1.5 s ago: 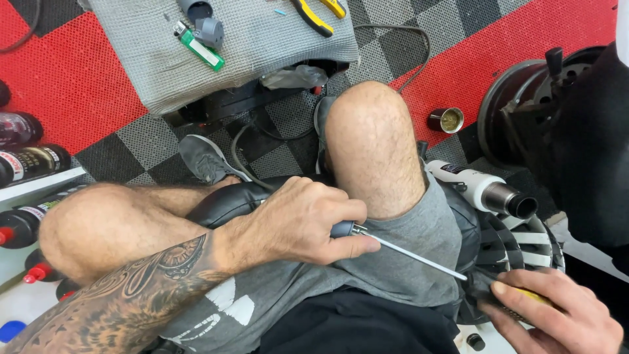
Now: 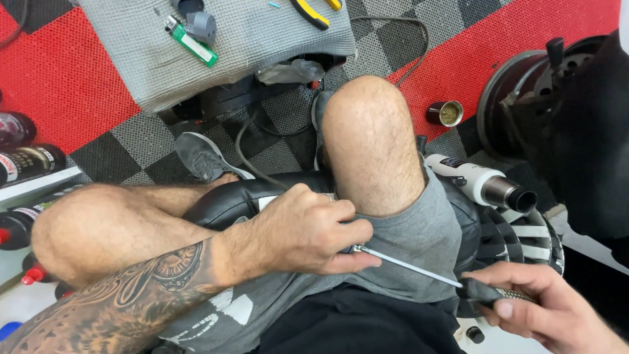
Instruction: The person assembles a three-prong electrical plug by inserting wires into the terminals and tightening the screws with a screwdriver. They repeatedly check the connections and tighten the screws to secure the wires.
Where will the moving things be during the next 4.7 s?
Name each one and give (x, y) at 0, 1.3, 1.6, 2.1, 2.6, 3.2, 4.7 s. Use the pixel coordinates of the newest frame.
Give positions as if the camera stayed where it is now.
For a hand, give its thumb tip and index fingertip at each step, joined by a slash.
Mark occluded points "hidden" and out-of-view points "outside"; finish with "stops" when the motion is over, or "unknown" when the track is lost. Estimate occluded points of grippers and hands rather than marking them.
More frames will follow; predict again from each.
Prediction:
black and yellow screwdriver: (464, 286) (467, 275) (457, 279) (459, 266) (459, 263) (456, 254) (366, 300)
gray plug housing on a cord: (345, 248) (334, 232) (336, 240) (337, 234) (334, 226) (331, 223) (341, 220)
three-prong plug insert: (356, 248) (348, 234) (348, 239) (349, 232) (348, 224) stops
left hand: (378, 261)/(347, 236) (367, 250)/(337, 230) (368, 252)/(338, 226) (364, 244)/(337, 218) (364, 242)/(336, 216) (361, 241)/(333, 214) (342, 233)/(340, 203)
right hand: (495, 308)/(466, 284) (482, 292)/(485, 267) (496, 293)/(461, 280) (512, 270)/(469, 252) (521, 280)/(467, 249) (510, 240)/(485, 242) (351, 222)/(357, 218)

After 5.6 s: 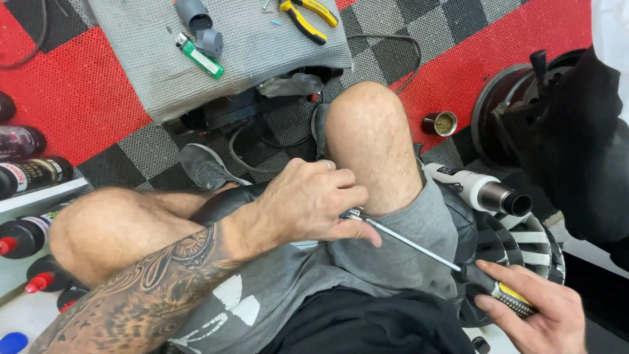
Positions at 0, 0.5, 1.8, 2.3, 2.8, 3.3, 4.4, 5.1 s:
black and yellow screwdriver: (460, 269) (454, 267) (449, 265) (445, 253) (458, 240) (467, 227) (464, 231) (447, 251)
left hand: (380, 244)/(343, 205) (384, 239)/(346, 205) (384, 240)/(349, 205) (373, 240)/(341, 209) (381, 230)/(341, 205) (381, 229)/(340, 203) (378, 232)/(337, 204) (370, 238)/(331, 201)
right hand: (474, 298)/(482, 263) (468, 296)/(476, 259) (480, 285)/(455, 269) (468, 277)/(463, 254) (516, 235)/(502, 235) (545, 237)/(542, 203) (539, 258)/(558, 199) (496, 285)/(508, 250)

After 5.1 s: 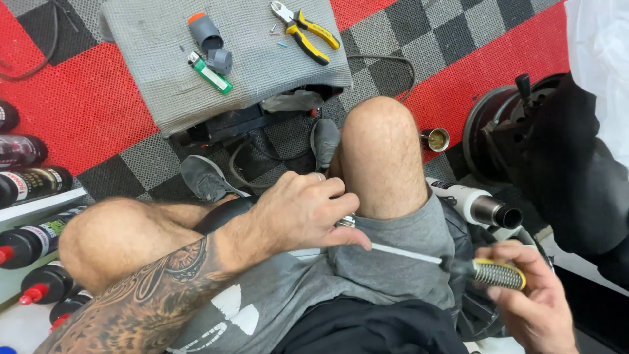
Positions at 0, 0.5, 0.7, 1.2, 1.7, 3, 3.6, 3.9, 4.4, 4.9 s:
black and yellow screwdriver: (442, 262) (391, 295) stops
gray plug housing on a cord: hidden (345, 224) (343, 221) (343, 213) (350, 207) (359, 232) (360, 230) (362, 229) (343, 197) (310, 154)
three-prong plug insert: (347, 221) (359, 222) (354, 217) (359, 217) (394, 233) (423, 264) (414, 260) (407, 244) (384, 171) (346, 118)
long silver screw: hidden hidden hidden (364, 227) (414, 249) (451, 277) (441, 275) (433, 254) (403, 154) (255, 30)
left hand: (371, 246)/(334, 210) (361, 236)/(351, 208) (357, 233)/(344, 205) (368, 235)/(355, 197) (368, 254)/(368, 204) (363, 257)/(380, 225) (364, 261)/(380, 226) (367, 258)/(381, 221) (354, 222)/(362, 179) (323, 168)/(326, 135)
right hand: (490, 294)/(500, 259) (372, 240)/(376, 222) (362, 227)/(367, 224) (366, 236)/(378, 227) (413, 258)/(429, 244) (453, 282)/(469, 267) (435, 280)/(460, 267) (433, 260)/(449, 250) (405, 161)/(407, 148) (261, 36)/(256, 21)

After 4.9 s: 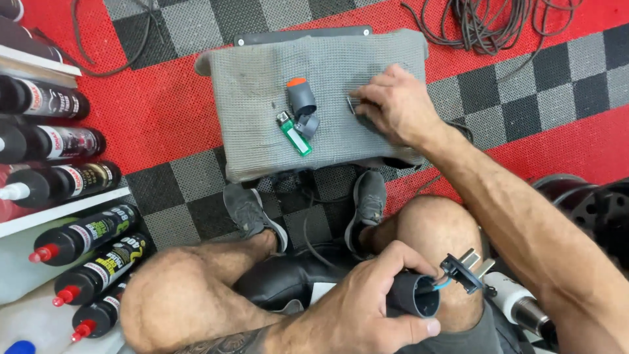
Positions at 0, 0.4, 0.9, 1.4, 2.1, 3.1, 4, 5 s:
gray plug housing on a cord: (413, 295) (416, 290) (428, 317) outside outside (443, 353) outside outside
three-prong plug insert: (464, 272) (466, 266) (485, 301) outside outside outside outside outside
short silver screw: hidden hidden hidden (576, 338) outside outside outside hidden
left hand: (432, 327)/(431, 274) (437, 323)/(434, 270) outside/(450, 299) outside/(469, 341) outside/(474, 345) outside/(475, 338) outside/(488, 341) outside
right hand: (354, 110)/(352, 94) (363, 103)/(378, 107) (482, 195)/(489, 190) (569, 344)/(583, 328) outside outside outside outside

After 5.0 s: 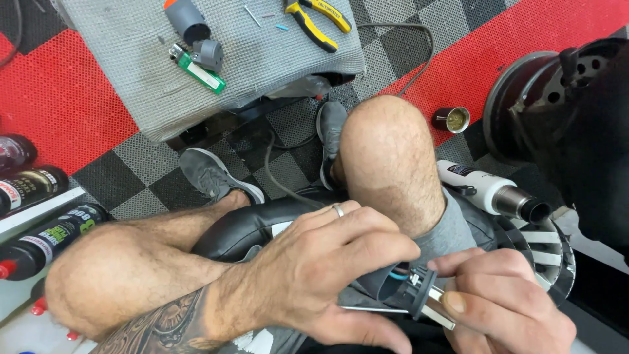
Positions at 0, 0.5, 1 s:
gray plug housing on a cord: (381, 280) (380, 302) (377, 270)
left hand: (407, 331)/(412, 253) (394, 311)/(410, 280) (387, 307)/(395, 248)
right hand: (454, 300)/(452, 300) (446, 319)/(451, 317) (455, 306)/(464, 289)

